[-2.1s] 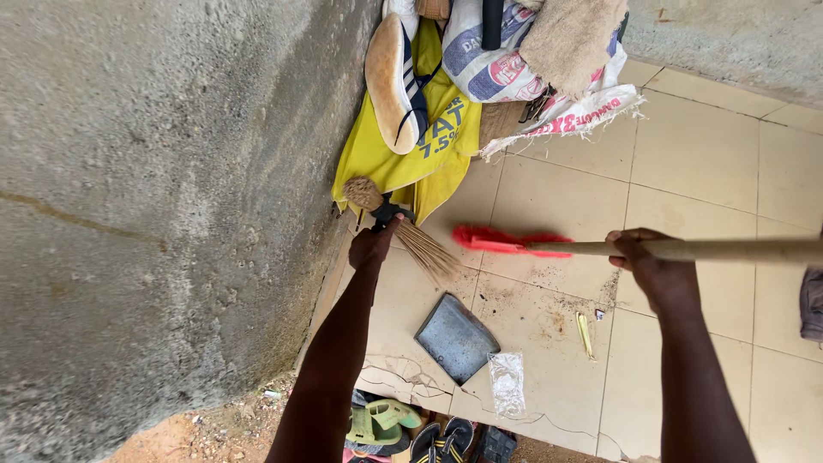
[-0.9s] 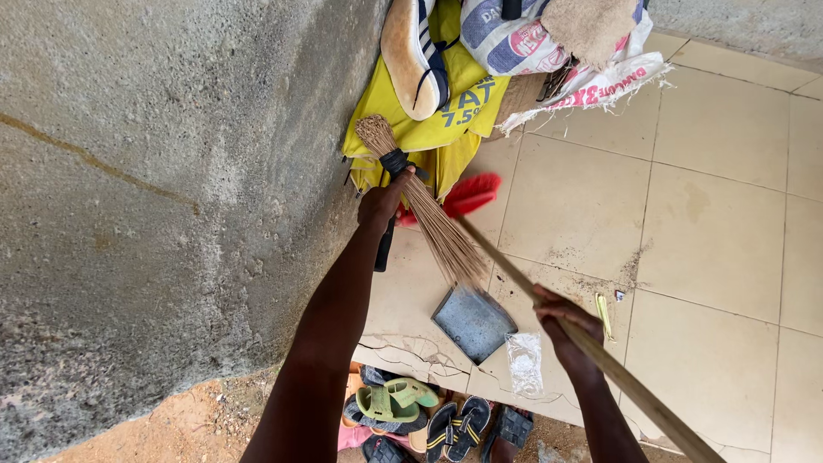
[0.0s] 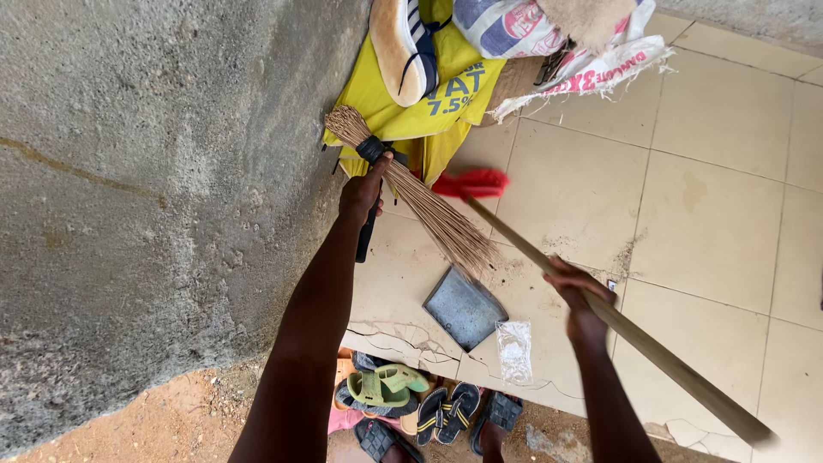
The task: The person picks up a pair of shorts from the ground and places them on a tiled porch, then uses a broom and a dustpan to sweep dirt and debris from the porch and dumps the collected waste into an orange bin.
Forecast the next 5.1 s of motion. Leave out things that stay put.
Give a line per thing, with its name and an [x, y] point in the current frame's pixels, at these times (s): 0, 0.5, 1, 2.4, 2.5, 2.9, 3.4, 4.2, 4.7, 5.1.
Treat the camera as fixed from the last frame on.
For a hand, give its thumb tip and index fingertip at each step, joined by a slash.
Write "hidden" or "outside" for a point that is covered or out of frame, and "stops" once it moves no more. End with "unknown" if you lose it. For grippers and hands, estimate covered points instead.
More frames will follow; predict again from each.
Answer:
red broom with long wooden handle: [465, 186] [393, 235] [519, 204] [550, 183] [555, 184] [533, 175] [510, 143] [513, 126] stops
straw hand broom: [405, 183] [391, 206] [393, 196] [506, 130] [501, 145] [467, 197] [412, 167] [411, 157] [403, 157] [396, 150]
yellow umbrella: [411, 116] [406, 129] [412, 127] [415, 132] [415, 132] [415, 132] [415, 132] [415, 132] [415, 132] [430, 96]
navy sneaker with white stripes: [403, 45] [403, 45] [403, 45] [403, 45] [403, 45] [403, 45] [403, 45] [384, 64] [370, 46] [366, 38]
left hand: [389, 159]/[377, 197] [387, 174]/[372, 209] [388, 176]/[367, 187] [528, 123]/[499, 112] [520, 137]/[493, 126] [480, 204]/[462, 192] [426, 167]/[409, 164] [422, 150]/[389, 129] [415, 143]/[382, 132] [411, 138]/[377, 128]
right hand: [559, 283]/[559, 281] [497, 322]/[496, 324] [639, 269]/[637, 270] [573, 131]/[567, 139] [576, 123]/[570, 130] [562, 86]/[557, 92] [530, 73]/[565, 52] [411, 154]/[408, 130] [430, 86]/[460, 70] [452, 101]/[466, 96]

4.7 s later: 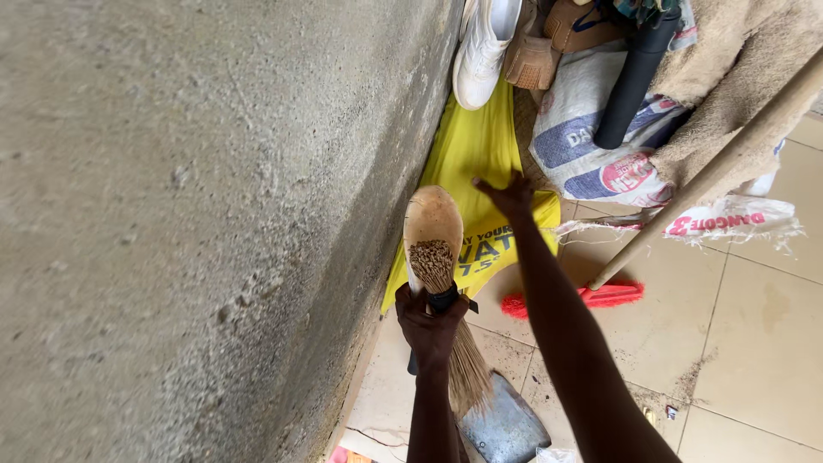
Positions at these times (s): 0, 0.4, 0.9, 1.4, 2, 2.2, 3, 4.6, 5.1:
straw hand broom: [449, 315] [442, 309] [439, 304] [448, 296] [449, 299] [443, 301] [445, 309] [490, 192] [491, 199]
yellow umbrella: [476, 206] [481, 215] [461, 177] [465, 151] [459, 144] [466, 153] [442, 198] stops
navy sneaker with white stripes: [433, 234] [429, 230] [427, 227] [436, 220] [430, 219] [427, 225] [481, 75] [462, 136] [462, 136]
left hand: [464, 298]/[427, 282] [461, 297]/[422, 276] [443, 290]/[423, 284] [467, 290]/[448, 281] [461, 283]/[441, 273] [456, 289]/[434, 277] [459, 309]/[440, 292] [459, 309]/[447, 281] [463, 327]/[454, 296]
right hand: [477, 185]/[512, 168] [506, 225]/[522, 220] [443, 184]/[477, 178] [481, 124]/[507, 107] [464, 127]/[512, 107] [480, 187]/[508, 173] [461, 95]/[501, 76] [477, 219]/[515, 175] [692, 185]/[744, 160]

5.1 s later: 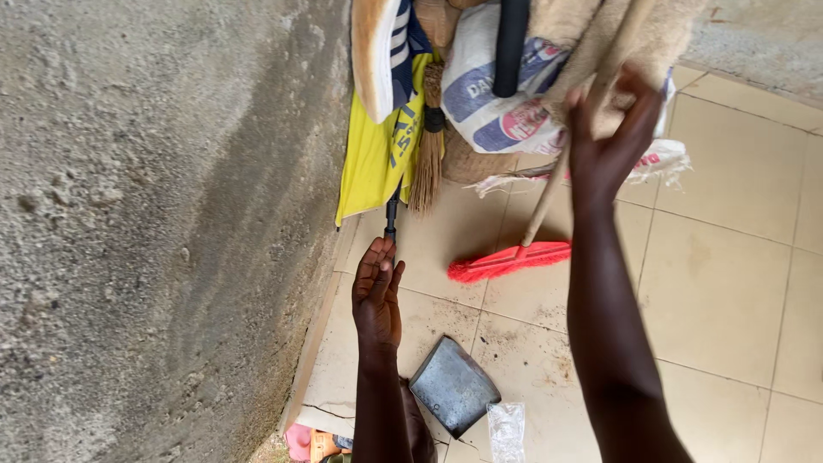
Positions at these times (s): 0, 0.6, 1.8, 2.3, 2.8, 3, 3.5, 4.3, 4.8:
red broom with long wooden handle: [514, 260] [537, 259] [485, 320] [415, 330] [394, 333] [391, 344] [368, 369] [374, 344] [362, 378]
left hand: [386, 266]/[380, 241] [403, 297]/[406, 271] [639, 421]/[604, 450] [501, 437]/[477, 457] outside [433, 458]/outside outside outside outside
right hand: [572, 108]/[612, 79] outside outside outside outside outside outside outside outside

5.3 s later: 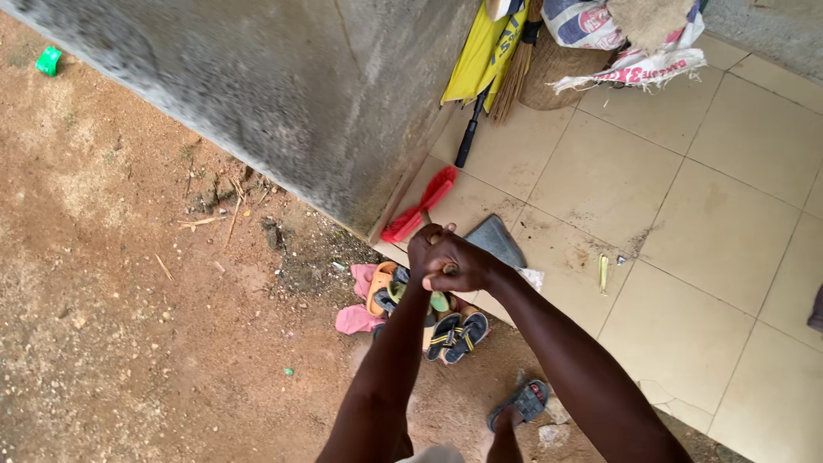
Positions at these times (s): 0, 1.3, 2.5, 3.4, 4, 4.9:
red broom with long wooden handle: [420, 207] [468, 240] [425, 225] [527, 204] [603, 148] outside
left hand: [452, 231]/[442, 240] [499, 234]/[493, 240] [476, 247]/[467, 249] [575, 241]/[563, 243] [629, 210]/[618, 209] outside
right hand: [431, 287]/[452, 276] [511, 245]/[526, 259] [503, 273]/[506, 282] [627, 256]/[617, 262] [672, 221]/[665, 220] outside

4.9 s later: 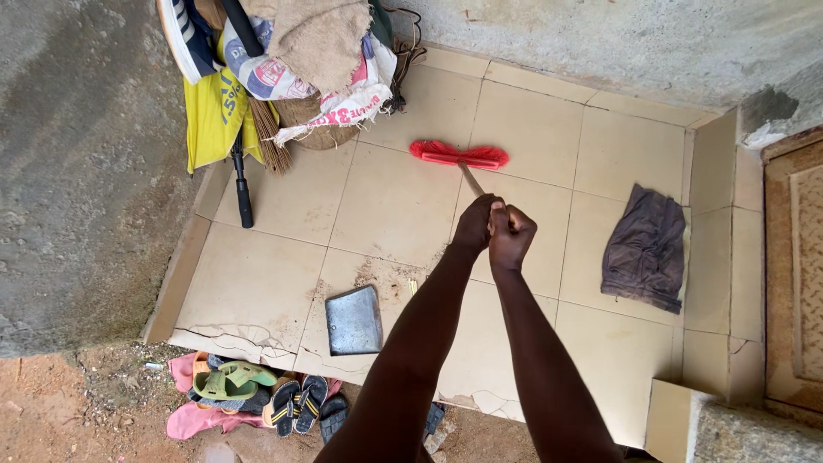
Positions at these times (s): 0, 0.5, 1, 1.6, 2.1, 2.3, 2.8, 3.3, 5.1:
red broom with long wooden handle: [459, 156] [413, 263] [395, 352] [426, 393] [432, 308] [392, 332] [355, 291] [345, 452] hidden
left hand: [501, 218]/[499, 216] [468, 299]/[459, 298] [484, 384]/[466, 389] [494, 414]/[485, 405] [475, 325]/[470, 323] [445, 342]/[438, 344] [410, 295]/[409, 296] [447, 417]/[426, 383] [397, 401]/[395, 398]
right hand: [496, 203]/[500, 232] [460, 303]/[460, 330] [472, 439]/outside [470, 454]/outside [440, 331]/[459, 368] [409, 347]/[421, 386] [362, 309]/[384, 339] outside unknown

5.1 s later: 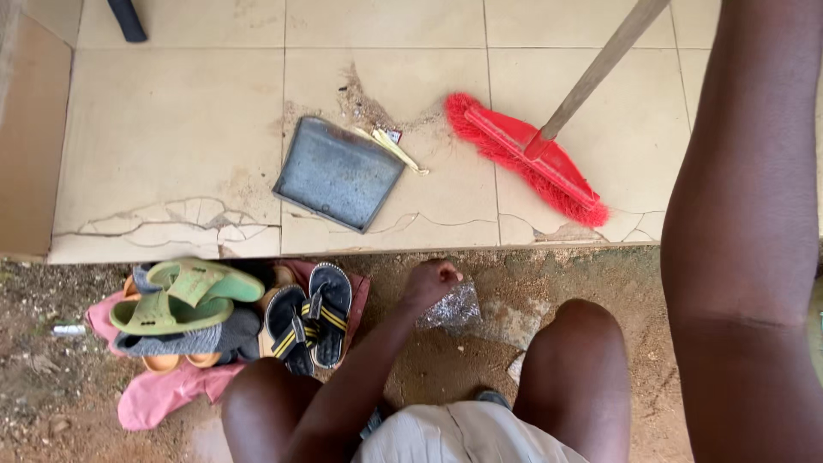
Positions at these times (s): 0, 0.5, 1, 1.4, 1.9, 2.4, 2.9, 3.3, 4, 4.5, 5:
red broom with long wooden handle: hidden hidden hidden [546, 182] [540, 196] [538, 187] [578, 156] [537, 168] [481, 212] [488, 205] [497, 198]
grey metal dustpan: [338, 174] [338, 174] [338, 174] [338, 174] [338, 174] [345, 193] [346, 202] [335, 223] [342, 255] stops
clear plastic wrapper: [453, 306] [469, 325] [471, 359] [467, 349] [509, 330] [369, 183] stops
left hand: [457, 287]/[451, 285] [455, 331]/[461, 291] [460, 321]/[457, 295] [445, 317]/[448, 304] [471, 283]/[472, 279] [326, 201]/[300, 210] [322, 219]/[299, 220] [319, 241]/[295, 240] [390, 188]/[351, 154] [356, 179]/[354, 164] [377, 181]/[347, 148]

